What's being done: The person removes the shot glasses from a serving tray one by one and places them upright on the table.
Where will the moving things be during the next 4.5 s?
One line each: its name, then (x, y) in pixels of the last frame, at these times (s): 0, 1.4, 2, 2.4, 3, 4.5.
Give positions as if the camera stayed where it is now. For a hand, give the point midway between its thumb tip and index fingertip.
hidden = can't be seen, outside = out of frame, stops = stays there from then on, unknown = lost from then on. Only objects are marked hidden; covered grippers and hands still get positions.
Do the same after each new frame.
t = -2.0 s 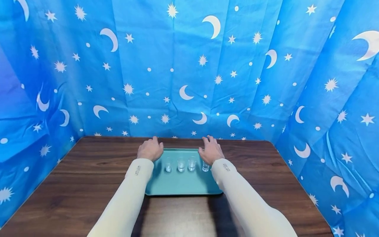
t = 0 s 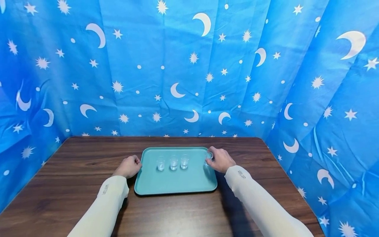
clear shot glass: (208, 159) (219, 163) stops
clear shot glass: (184, 163) (184, 163) (184, 163) (184, 163) (185, 164) (208, 150)
right hand: (198, 154) (208, 157) (197, 151) (179, 155) (175, 157) (199, 147)

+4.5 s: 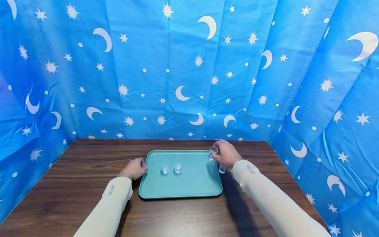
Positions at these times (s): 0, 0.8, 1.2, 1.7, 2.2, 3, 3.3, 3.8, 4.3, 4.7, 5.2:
clear shot glass: (213, 153) (229, 152) (233, 161) (233, 166) (233, 167) hidden hidden (233, 167) stops
right hand: (204, 150) (221, 148) (224, 155) (224, 160) (224, 160) (207, 158) (195, 159) (184, 159) (173, 160) stops

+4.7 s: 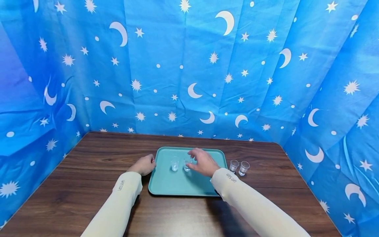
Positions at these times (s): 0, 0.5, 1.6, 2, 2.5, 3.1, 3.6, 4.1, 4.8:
clear shot glass: (188, 165) (190, 165) (209, 157) (221, 151) (237, 149) (249, 152) (257, 162) (255, 166) (255, 168)
right hand: (179, 158) (181, 160) (199, 152) (212, 148) (228, 144) (241, 147) (248, 157) (246, 162) (246, 163)

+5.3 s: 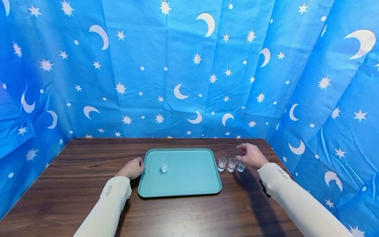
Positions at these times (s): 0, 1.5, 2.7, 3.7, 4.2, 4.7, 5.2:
clear shot glass: (164, 166) (164, 166) (163, 169) (179, 163) (194, 159) (207, 159) (224, 154)
right hand: (228, 152) (176, 160) (155, 165) (169, 161) (184, 158) (198, 158) (216, 152)

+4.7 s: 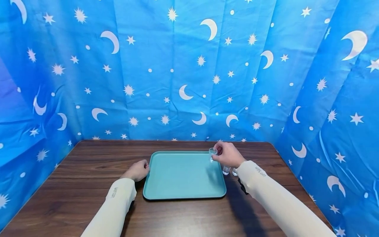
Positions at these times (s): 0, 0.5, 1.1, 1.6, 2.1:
clear shot glass: (213, 155) (229, 149) (250, 147) (255, 156) (255, 161)
right hand: (205, 153) (222, 147) (242, 146) (248, 154) (248, 159)

